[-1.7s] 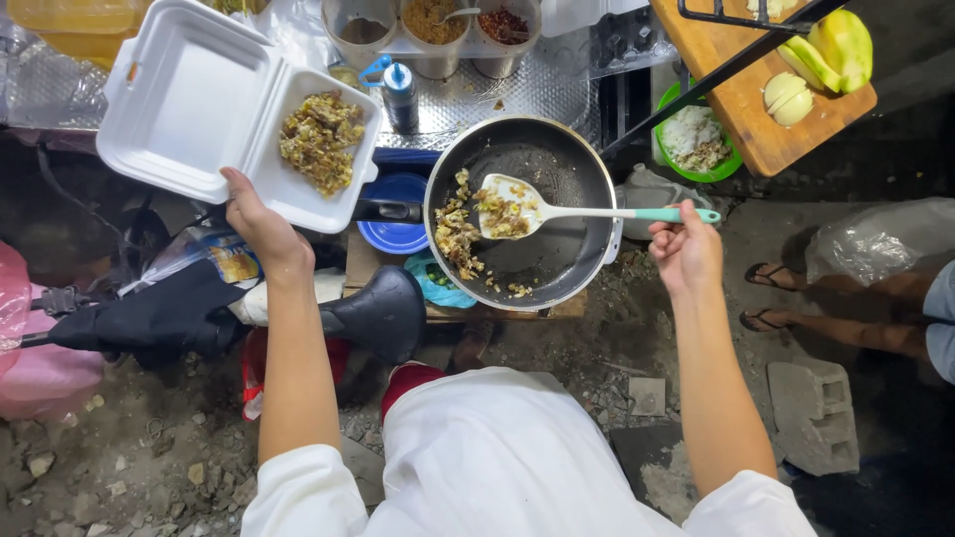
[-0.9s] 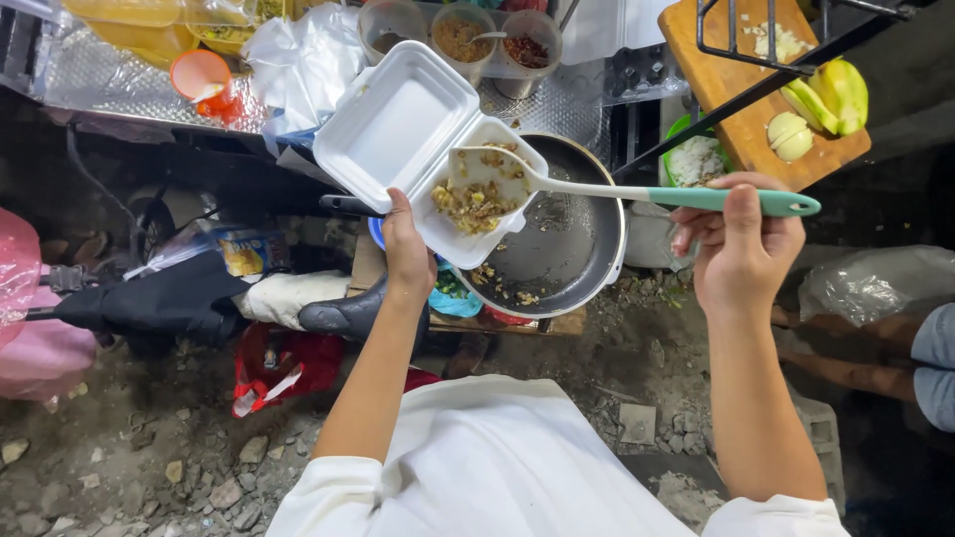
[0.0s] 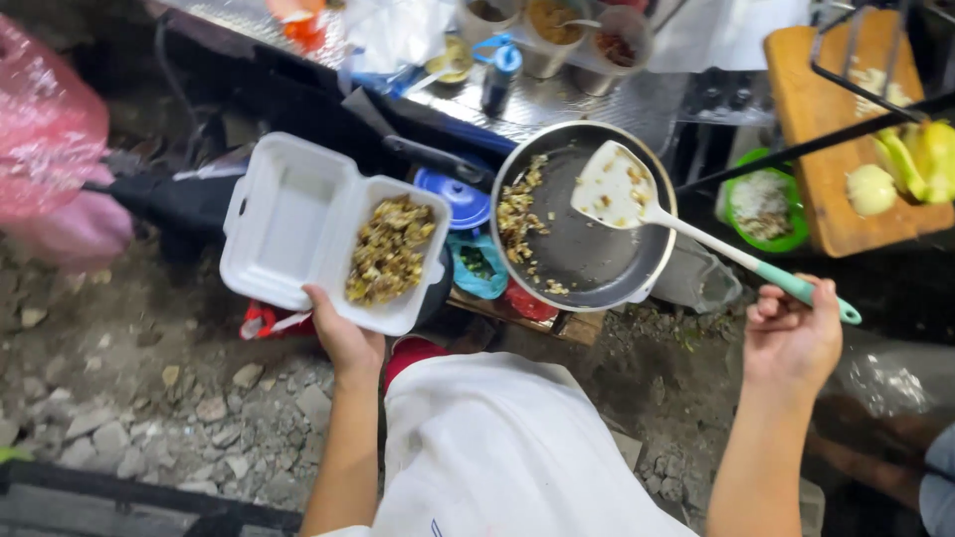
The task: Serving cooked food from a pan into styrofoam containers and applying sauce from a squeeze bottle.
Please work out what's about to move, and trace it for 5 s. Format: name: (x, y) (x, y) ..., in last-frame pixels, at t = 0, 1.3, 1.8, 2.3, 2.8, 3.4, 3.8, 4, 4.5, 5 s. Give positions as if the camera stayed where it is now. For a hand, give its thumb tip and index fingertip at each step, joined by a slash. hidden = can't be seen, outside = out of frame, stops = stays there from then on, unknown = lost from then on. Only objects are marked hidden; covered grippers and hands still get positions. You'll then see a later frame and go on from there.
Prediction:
white styrofoam clamshell container: (340, 236) (393, 285) stops
black frying pan: (582, 216) (582, 216) (576, 211) (467, 189) (308, 221) (302, 245) (320, 247) (326, 246) stops
white spatula with mint green handle: (709, 242) (591, 219) (601, 247) (479, 299) (402, 286) (402, 333) (411, 328) (422, 319) stops
left hand: (307, 286)/(330, 252) (413, 188)/(411, 150) (435, 187)/(429, 187) (332, 244)/(329, 246) (281, 338)/(268, 343) (332, 361)/(318, 374) (349, 358)/(334, 373) (352, 355)/(337, 371) stops
right hand: (825, 281)/(798, 281) (594, 285)/(576, 268) (614, 336)/(598, 320) (514, 406)/(497, 383) (462, 363)/(439, 359) (468, 378)/(451, 381) (471, 370)/(452, 371) (480, 360)/(460, 359) stops

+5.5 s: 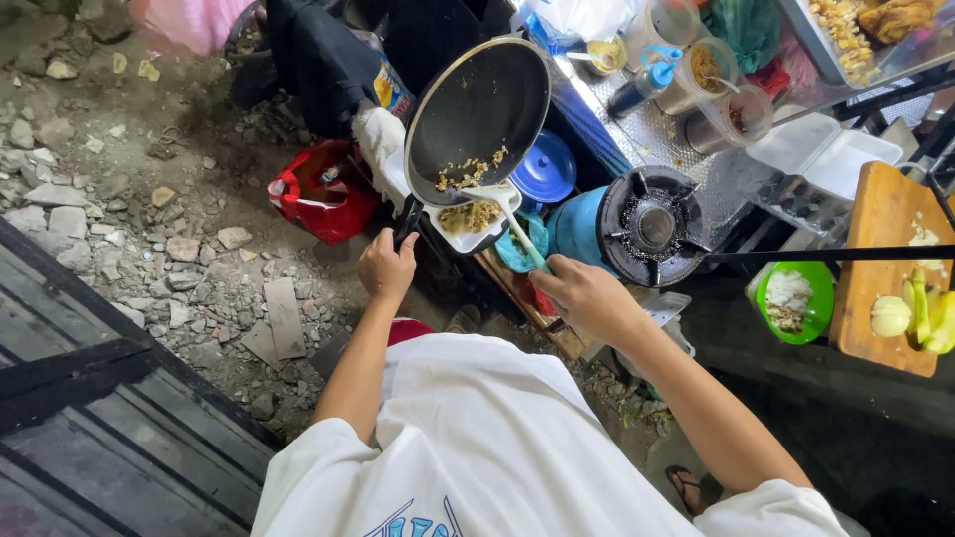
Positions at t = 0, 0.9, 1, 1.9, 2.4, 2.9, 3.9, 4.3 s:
black frying pan: (477, 122) (426, 82) (422, 79) (437, 68) (484, 61) (555, 62) (655, 98) (685, 131)
white spatula with mint green handle: (513, 227) (499, 247) (500, 244) (514, 228) (605, 167) (569, 183) (606, 186) (742, 239)
left hand: (418, 235)/(395, 241) (406, 215)/(386, 228) (404, 214)/(385, 225) (408, 200)/(389, 211) (412, 186)/(389, 197) (440, 152)/(414, 156) (513, 133)/(478, 139) (552, 148)/(520, 152)
right hand: (550, 289)/(531, 279) (522, 306)/(512, 296) (523, 305)/(513, 295) (540, 289)/(530, 280) (630, 243)/(614, 226) (577, 256)/(564, 231) (596, 300)/(586, 277) (725, 337)/(747, 305)

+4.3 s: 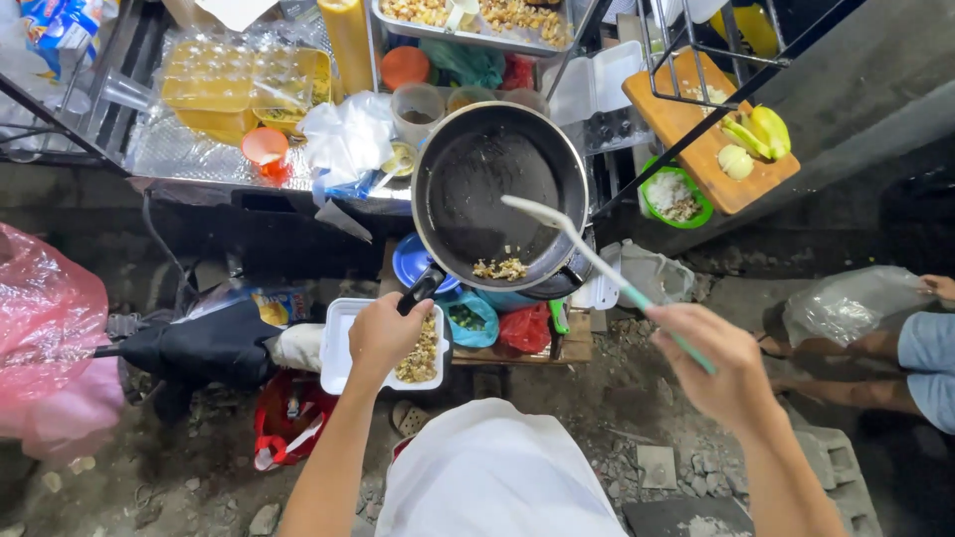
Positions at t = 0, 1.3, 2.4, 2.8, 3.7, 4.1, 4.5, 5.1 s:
white styrofoam clamshell container: hidden outside outside (370, 266) (472, 363) (476, 343) stops
black frying pan: (500, 197) (563, 234) stops
white spatula with mint green handle: (600, 265) hidden hidden (653, 246) (605, 234) (597, 237) (599, 229) (597, 216)
left hand: (428, 298)/(411, 314) outside outside (326, 324)/(341, 286) (462, 409)/(462, 389) (484, 395)/(474, 377) stops

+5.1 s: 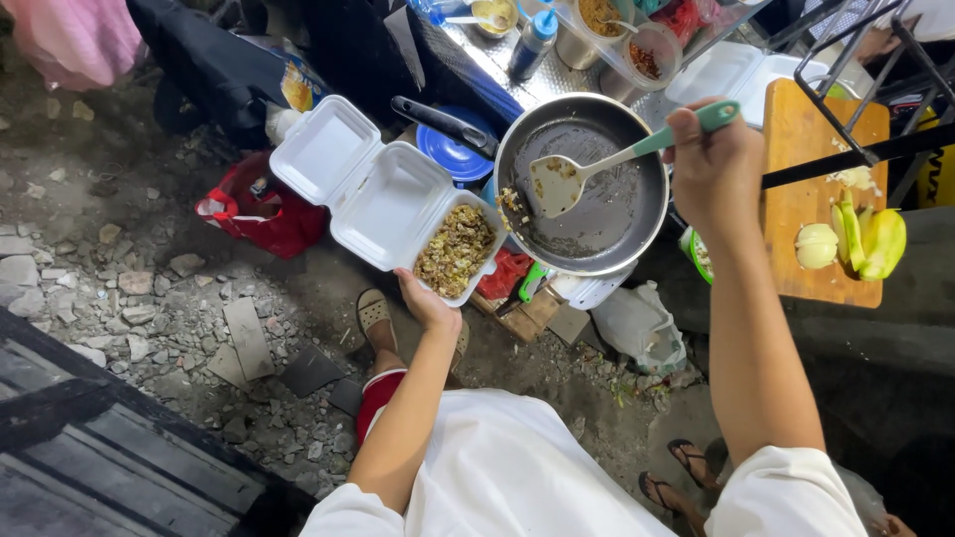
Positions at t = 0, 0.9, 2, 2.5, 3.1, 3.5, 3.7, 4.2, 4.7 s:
white styrofoam clamshell container: (340, 164) (340, 164) (340, 164) (340, 164) (340, 164) (340, 164) (345, 154) (345, 153) (340, 138)
white styrofoam clamshell container: (424, 225) (430, 219) (235, 315) (238, 204) (212, 125) (220, 189) (228, 202) (240, 177) (177, 145)
white spatula with mint green handle: (615, 160) (617, 156) (627, 233) (605, 231) (596, 221) stops
left hand: (393, 272)/(403, 256) (402, 268)/(409, 250) (203, 369)/(226, 326) (196, 253)/(229, 221) (147, 140)/(202, 143) (149, 191)/(207, 198) (160, 203)/(218, 211) (180, 186)/(233, 190) (114, 163)/(172, 162)
right hand: (681, 105)/(675, 127) (721, 89)/(697, 116) (704, 268)/(689, 266) (672, 276)/(646, 290) (579, 319)/(569, 323) (430, 168)/(435, 168) (424, 166)/(422, 171) (423, 173)/(418, 178) (423, 170)/(416, 170)

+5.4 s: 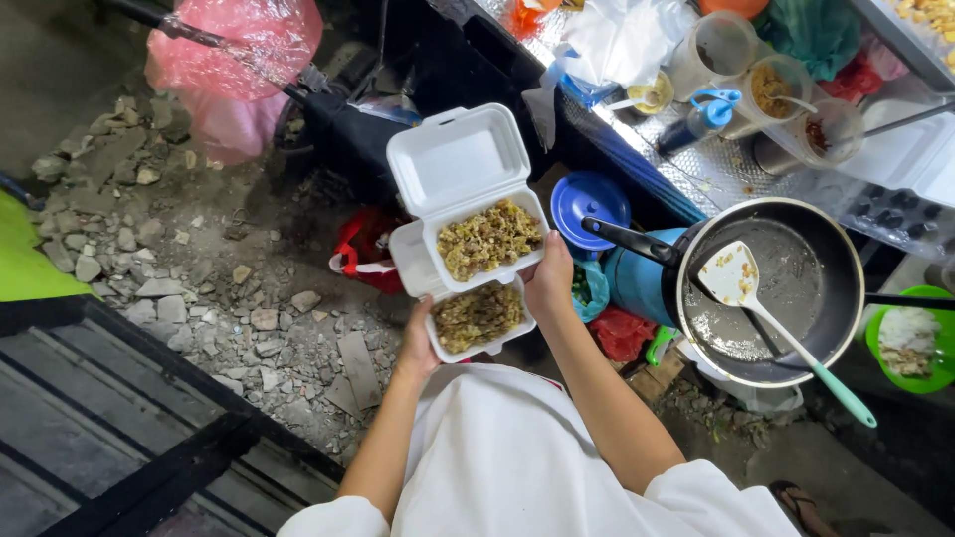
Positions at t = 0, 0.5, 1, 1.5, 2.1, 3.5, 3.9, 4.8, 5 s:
white styrofoam clamshell container: (473, 200) (508, 221) (503, 219) (498, 216) (496, 217) (450, 135) (382, 79) (293, 50) (275, 44)
white styrofoam clamshell container: (470, 306) (505, 311) (511, 310) (510, 305) (507, 301) (472, 253) (417, 201) (350, 162) (337, 153)
left hand: (431, 289)/(448, 289) (485, 288)/(486, 280) (483, 292)/(480, 278) (481, 284)/(485, 272) (469, 264)/(466, 267) (427, 212)/(441, 220) (365, 149)/(379, 165) unknown
right hand: (556, 234)/(548, 231) (570, 256)/(563, 252) (552, 255)/(551, 250) (547, 256)/(549, 237) (542, 258)/(545, 241) (513, 186)/(514, 169) (495, 97)/(475, 98) outside outside

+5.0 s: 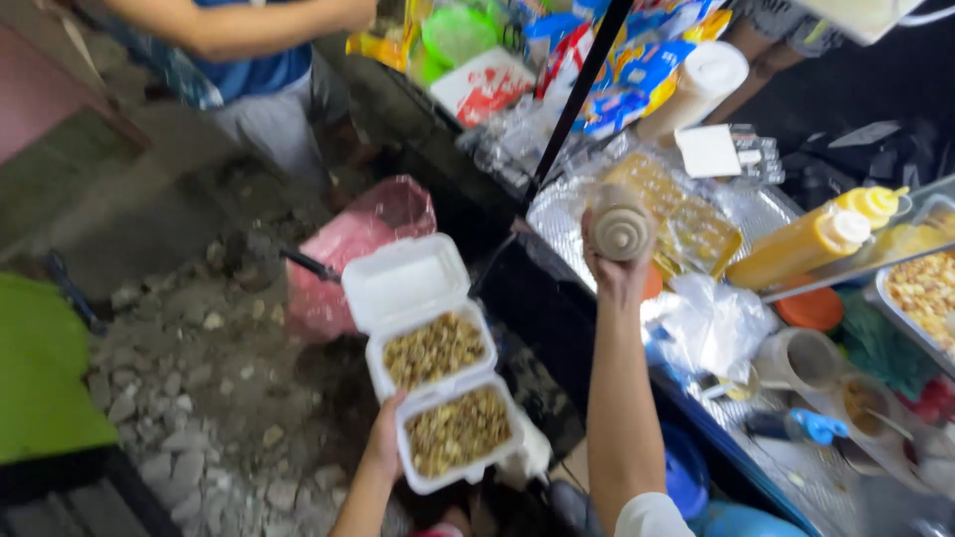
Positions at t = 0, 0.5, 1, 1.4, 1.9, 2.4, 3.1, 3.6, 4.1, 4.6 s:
white styrofoam clamshell container: (421, 316) (539, 345) (586, 349) (569, 348) (571, 350) (576, 350) (584, 348) (591, 348) (599, 344) (606, 349)
white styrofoam clamshell container: (454, 418) (554, 469) (597, 483) (593, 483) (591, 484) (585, 484) (589, 478) (593, 480) (595, 479) (600, 486)
squeeze bottle of beige sauce: (619, 227) (781, 321) (726, 370) (649, 357) (676, 340) (702, 325) (751, 332) (794, 327) (808, 307) (828, 319)
left hand: (408, 386)/(427, 388) (536, 396)/(522, 397) (546, 411)/(549, 406) (546, 414)/(545, 401) (540, 416)/(546, 403) (543, 414)/(545, 402) (531, 413)/(550, 404) (544, 404)/(549, 395) (538, 408)/(559, 403) (542, 413)/(559, 408)
right hand: (645, 205)/(627, 205) (700, 341)/(774, 310) (629, 397)/(727, 358) (592, 388)/(669, 356) (616, 366)/(691, 332) (635, 342)/(718, 319) (684, 346)/(773, 308) (712, 339)/(817, 310) (755, 314)/(854, 278) (770, 322)/(865, 291)

